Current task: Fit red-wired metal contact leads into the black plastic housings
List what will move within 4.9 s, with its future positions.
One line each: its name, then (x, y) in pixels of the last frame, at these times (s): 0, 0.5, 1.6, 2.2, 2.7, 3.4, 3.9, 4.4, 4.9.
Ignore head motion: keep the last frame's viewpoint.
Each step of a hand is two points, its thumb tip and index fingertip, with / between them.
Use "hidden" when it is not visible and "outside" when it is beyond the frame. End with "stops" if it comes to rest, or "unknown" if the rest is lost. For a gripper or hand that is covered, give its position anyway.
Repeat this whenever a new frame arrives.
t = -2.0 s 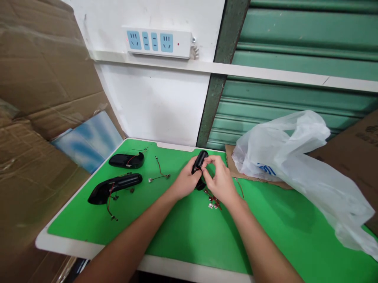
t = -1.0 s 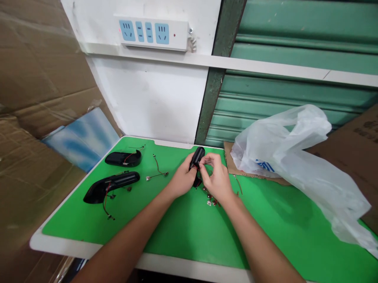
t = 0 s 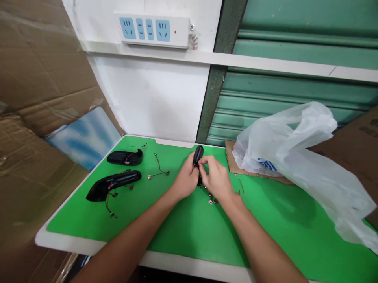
black plastic housing: (198, 163) (200, 162) (200, 158) (203, 169) (202, 171) (202, 171) (202, 170) (202, 171) (205, 172)
left hand: (200, 167)/(203, 150) (200, 166)/(202, 149) (200, 163)/(204, 148) (203, 165)/(208, 157) (207, 167)/(209, 159) (203, 167)/(207, 159) (203, 169)/(206, 160) (204, 166)/(207, 158) (210, 170)/(209, 154)
right hand: (202, 165)/(199, 165) (203, 163)/(202, 164) (201, 163)/(200, 167) (208, 167)/(207, 144) (206, 170)/(205, 149) (203, 170)/(203, 150) (203, 170)/(204, 150) (206, 167)/(205, 147) (209, 160)/(206, 150)

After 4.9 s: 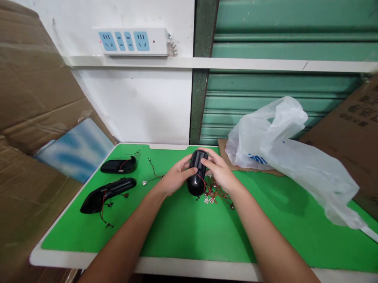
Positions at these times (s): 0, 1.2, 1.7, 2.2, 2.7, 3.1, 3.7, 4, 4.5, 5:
black plastic housing: (197, 172) (186, 165) (192, 174) (191, 173) (189, 170) (190, 169) stops
red-wired metal contact lead: hidden (202, 165) (213, 161) (214, 153) (211, 154) (202, 159) (199, 161) stops
left hand: (201, 170)/(201, 155) (185, 158)/(195, 158) (190, 170)/(202, 171) (188, 169)/(204, 167) (188, 166)/(200, 163) (191, 165)/(199, 162) (194, 165)/(197, 162) stops
right hand: (200, 161)/(197, 151) (203, 164)/(204, 167) (214, 150)/(215, 154) (213, 150)/(213, 151) (211, 151)/(209, 154) (200, 158)/(199, 162) (198, 159)/(198, 162) stops

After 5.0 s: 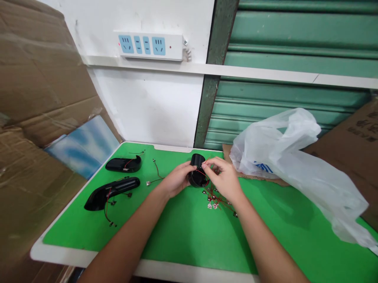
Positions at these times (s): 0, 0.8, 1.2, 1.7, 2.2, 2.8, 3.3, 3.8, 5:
black plastic housing: (197, 171) (197, 170) (196, 170) (196, 170) (197, 171) (197, 172) (195, 172) (198, 177) (198, 180)
red-wired metal contact lead: (204, 165) (205, 165) (205, 165) (203, 165) (203, 166) (203, 169) (201, 171) (202, 185) (202, 188)
left hand: (201, 168)/(202, 165) (200, 168)/(202, 166) (199, 168)/(201, 166) (200, 168)/(202, 165) (200, 168)/(202, 166) (201, 169)/(202, 165) (199, 170)/(196, 158) (202, 177)/(201, 151) (206, 181)/(209, 164)
right hand: (204, 165)/(202, 167) (205, 166)/(203, 169) (205, 165)/(203, 168) (203, 166)/(201, 169) (203, 167)/(201, 169) (204, 170)/(202, 172) (203, 172)/(198, 172) (204, 181)/(202, 150) (204, 182)/(199, 162)

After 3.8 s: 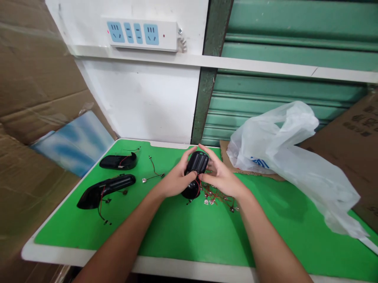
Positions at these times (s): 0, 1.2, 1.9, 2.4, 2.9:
left hand: (198, 173)/(197, 148) (202, 177)/(206, 160) (202, 175)/(205, 159) (199, 177)/(204, 158) (201, 173)/(198, 151)
right hand: (200, 177)/(199, 146) (200, 179)/(195, 158) (199, 176)/(194, 158) (200, 177)/(194, 156) (199, 175)/(196, 150)

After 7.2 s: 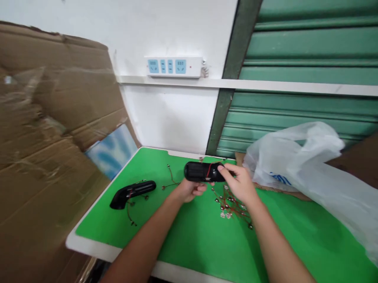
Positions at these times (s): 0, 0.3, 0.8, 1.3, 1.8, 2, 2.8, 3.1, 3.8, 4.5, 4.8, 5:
black plastic housing: (208, 171) (212, 179) (212, 165) (216, 182) (210, 172) (213, 174) (209, 174) stops
right hand: (219, 167)/(226, 180) (222, 165)/(222, 173) (224, 165)/(220, 162) (222, 166)/(219, 160) (218, 165)/(223, 166) (218, 166)/(220, 165) (215, 175)/(212, 159) (215, 174)/(213, 158) (215, 175)/(212, 160) (215, 175)/(210, 162) stops

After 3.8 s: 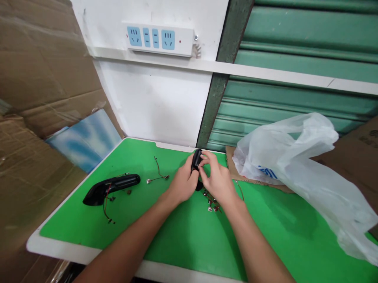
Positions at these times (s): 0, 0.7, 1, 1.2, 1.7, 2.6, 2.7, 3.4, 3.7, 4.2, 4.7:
black plastic housing: (197, 167) (197, 165) (197, 165) (197, 165) (197, 165) (198, 166) (198, 165) (202, 170) (201, 171) (201, 174) (201, 176)
left hand: (196, 169)/(200, 153) (196, 172)/(201, 152) (197, 175)/(200, 152) (196, 173)/(201, 151) (194, 169)/(200, 151) (195, 169)/(201, 151) (195, 168)/(200, 151) (200, 168)/(204, 154) (201, 168)/(204, 152) (203, 171)/(206, 154) (204, 174)/(208, 156)
right hand: (202, 168)/(201, 152) (202, 168)/(198, 154) (202, 169)/(197, 153) (201, 167)/(197, 155) (200, 164)/(199, 164) (200, 166)/(198, 167) (200, 165)/(197, 166) (208, 169)/(210, 144) (205, 172)/(205, 147) (204, 175)/(203, 149) (202, 177)/(201, 154)

